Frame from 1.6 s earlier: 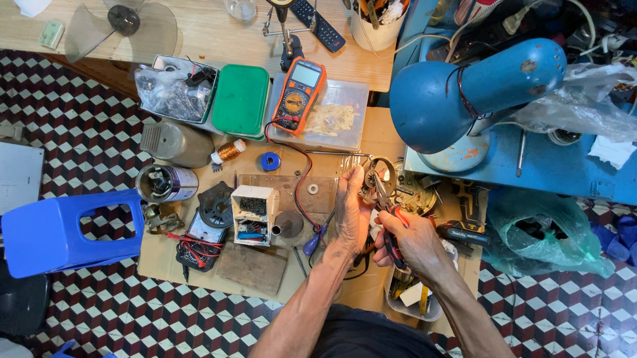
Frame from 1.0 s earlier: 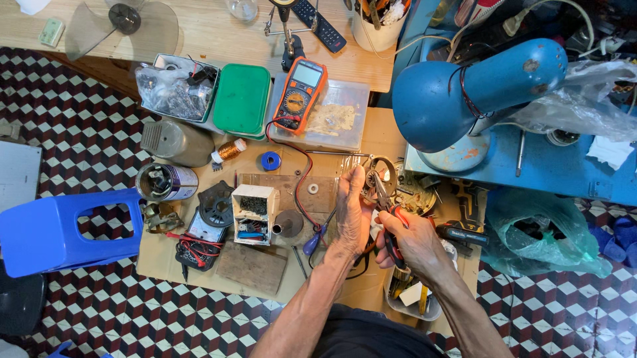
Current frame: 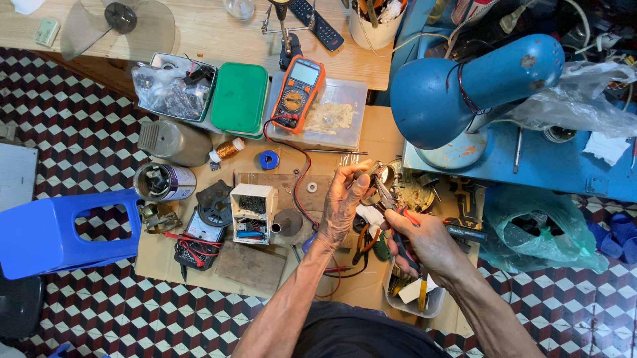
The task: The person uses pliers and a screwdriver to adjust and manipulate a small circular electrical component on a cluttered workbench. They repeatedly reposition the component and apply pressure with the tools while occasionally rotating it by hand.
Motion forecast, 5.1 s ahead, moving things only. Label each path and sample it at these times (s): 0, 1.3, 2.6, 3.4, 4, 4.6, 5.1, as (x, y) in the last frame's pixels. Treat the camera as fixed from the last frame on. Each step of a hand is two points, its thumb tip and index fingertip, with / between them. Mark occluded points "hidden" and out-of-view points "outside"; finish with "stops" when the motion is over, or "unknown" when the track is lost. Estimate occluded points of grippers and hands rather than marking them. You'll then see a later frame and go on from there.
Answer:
left hand: (363, 180)/(366, 167) (352, 166)/(378, 167) (355, 170)/(375, 162) (353, 167)/(379, 170) (348, 170)/(373, 165) (353, 172)/(375, 164) (358, 172)/(374, 163)
right hand: (390, 213)/(386, 231) (389, 219)/(387, 240) (386, 216)/(394, 245) (391, 219)/(388, 241) (394, 221)/(387, 243) (390, 217)/(385, 238) (390, 216)/(388, 238)

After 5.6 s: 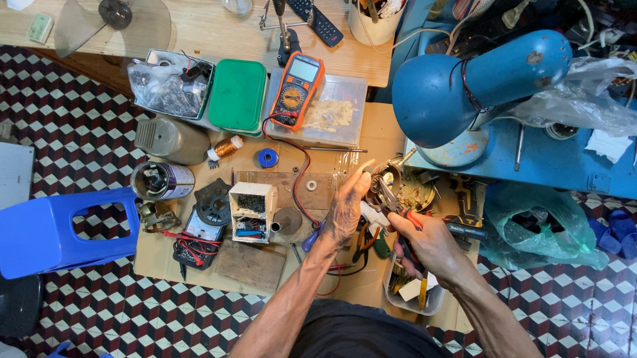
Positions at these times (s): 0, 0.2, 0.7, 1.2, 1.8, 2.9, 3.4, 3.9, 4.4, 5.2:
round metal motor housing: (383, 183) (383, 184) (384, 188) (368, 197) (278, 207) (204, 214) (235, 199) (269, 197) (286, 200) (338, 161)
red and black needle-nose pliers: (402, 218) (403, 219) (404, 222) (435, 254) (418, 251) (428, 270) stops
small white washer: (312, 185) (312, 185) (312, 185) (312, 185) (312, 185) (307, 186) (321, 196) (335, 209) (347, 206) (343, 227)
left hand: (365, 174)/(374, 162) (368, 178)/(372, 162) (369, 182)/(376, 166) (345, 185)/(368, 184) (247, 213)/(273, 202) (182, 218)/(200, 207) (216, 201)/(233, 194) (249, 199)/(265, 191) (266, 205)/(278, 196) (313, 169)/(332, 177)
right hand: (394, 216)/(396, 238) (396, 217)/(399, 242) (397, 222)/(396, 242) (432, 256)/(425, 274) (398, 267)/(405, 256) (295, 180)/(303, 178) (308, 187)/(308, 187) (329, 201)/(325, 201) (348, 203)/(342, 201) (352, 238)/(352, 227)

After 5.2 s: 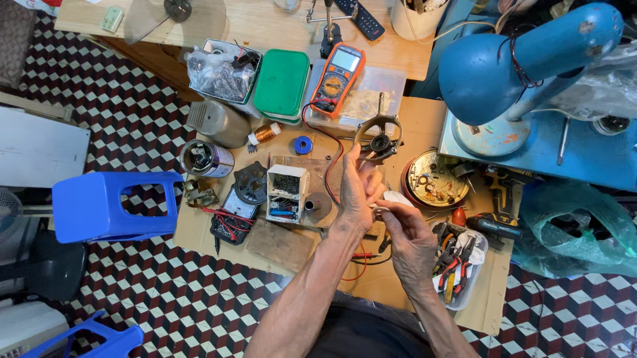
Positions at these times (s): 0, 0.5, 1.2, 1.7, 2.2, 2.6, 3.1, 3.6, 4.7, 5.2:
round metal motor housing: (378, 140) (388, 140) (406, 184) (410, 192) (408, 196) (391, 215) (363, 243) (339, 228) (312, 198) (343, 190)
small white washer: (376, 208) (401, 205) (418, 211) (414, 194) (409, 197) (396, 221) (366, 223) (338, 226) (312, 197) (343, 188)
left hand: (353, 147)/(370, 156) (361, 141)/(378, 146) (388, 180)/(392, 177) (397, 192)/(401, 187) (395, 186)/(403, 184) (393, 214)/(396, 200) (361, 235)/(360, 230) (335, 230)/(335, 224) (306, 200)/(306, 195) (335, 192)/(337, 186)
right hand: (386, 215)/(387, 205) (410, 207)/(407, 200) (441, 205)/(432, 200) (420, 194)/(422, 191) (418, 197)/(416, 196) (401, 220)/(400, 219) (370, 238)/(370, 240) (381, 239)/(380, 230) (397, 183)/(402, 177) (535, 180)/(528, 177)

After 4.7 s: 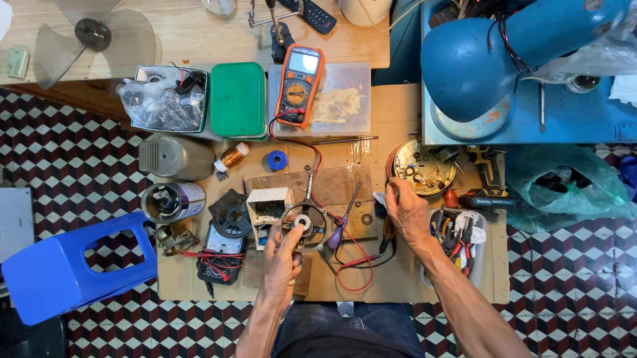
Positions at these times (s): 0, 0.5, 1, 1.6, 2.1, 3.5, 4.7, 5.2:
round metal motor housing: (304, 225) (335, 210) (336, 218) (381, 184) (382, 179) (402, 163) (409, 170) (409, 174)
small white washer: (303, 222) (334, 207) (335, 216) (379, 181) (381, 176) (407, 159) (410, 172) (410, 176)
long metal tweezers: hidden (506, 171) (556, 56) (427, 220) (484, 201) (468, 187) stops
left hand: (298, 230)/(296, 222) (328, 214)/(327, 206) (333, 219)/(329, 211) (380, 183)/(373, 172) (380, 179)/(376, 171) (400, 175)/(390, 158) (408, 185)/(394, 163) (408, 190)/(397, 165)
right hand: (387, 185)/(392, 177) (536, 164)/(528, 161) (530, 64)/(573, 32) (450, 237)/(438, 225) (477, 213)/(469, 202) (445, 185)/(448, 172) (444, 183)/(448, 178) (443, 184)/(446, 179)

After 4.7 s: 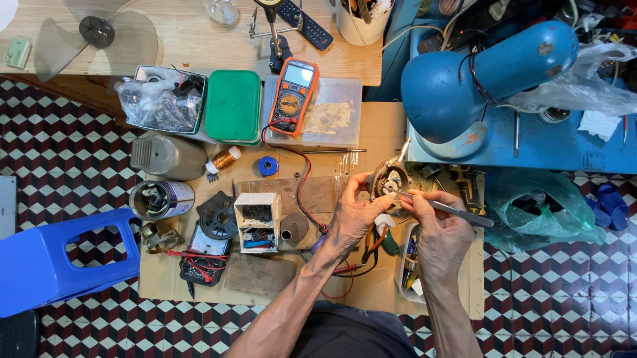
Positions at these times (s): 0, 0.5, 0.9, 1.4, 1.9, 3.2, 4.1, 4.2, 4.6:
round metal motor housing: (390, 184) (390, 187) (390, 189) (379, 193) (376, 200) (371, 203) (372, 198) stops
small white washer: (391, 186) (391, 189) (390, 188) (378, 195) (376, 201) (369, 203) (370, 198) stops
long metal tweezers: (444, 208) (445, 206) (446, 205) (448, 208) (436, 207) (427, 217) (430, 214) (426, 214) (425, 211)
left hand: (388, 197)/(377, 176) (387, 203)/(379, 178) (385, 199)/(385, 176) (361, 181)/(381, 184) (355, 182)/(380, 191) (351, 178)/(377, 194) (352, 186)/(370, 185) (350, 181)/(372, 182) (353, 185)/(370, 182)
right hand: (420, 198)/(424, 193) (419, 199)/(422, 194) (425, 203)/(427, 192) (422, 213)/(424, 201) (409, 212)/(410, 204) (403, 219)/(405, 209) (398, 205)/(402, 202) (402, 204)/(408, 201) (404, 202)/(410, 199)

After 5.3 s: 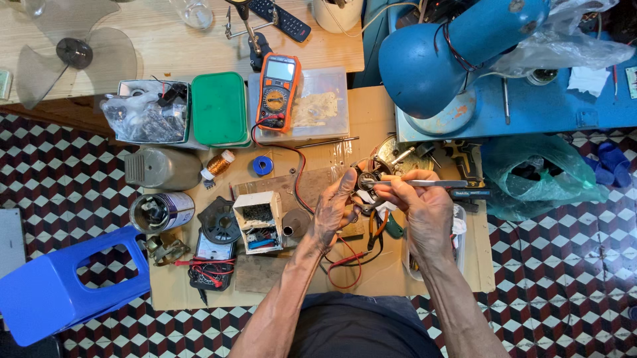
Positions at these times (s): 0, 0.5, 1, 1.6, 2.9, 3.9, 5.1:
round metal motor housing: (370, 184) (374, 182) (376, 183) (370, 183) (365, 179) (360, 183) (364, 165)
small white washer: (366, 181) (372, 181) (373, 184) (369, 183) (363, 179) (358, 182) (363, 166)
long metal tweezers: (422, 183) (426, 182) (423, 181) (426, 191) (420, 194) (409, 198) (425, 181)
left hand: (349, 173)/(366, 167) (354, 168)/(376, 167) (363, 186)/(372, 175) (362, 183)/(357, 170) (351, 180)/(360, 168) (346, 182)/(353, 169) (342, 169)/(355, 159)
right hand: (399, 183)/(403, 176) (403, 182)/(408, 173) (401, 184)/(403, 178) (405, 192)/(411, 184) (395, 194)/(400, 183) (386, 197)/(390, 189) (405, 180)/(412, 172)

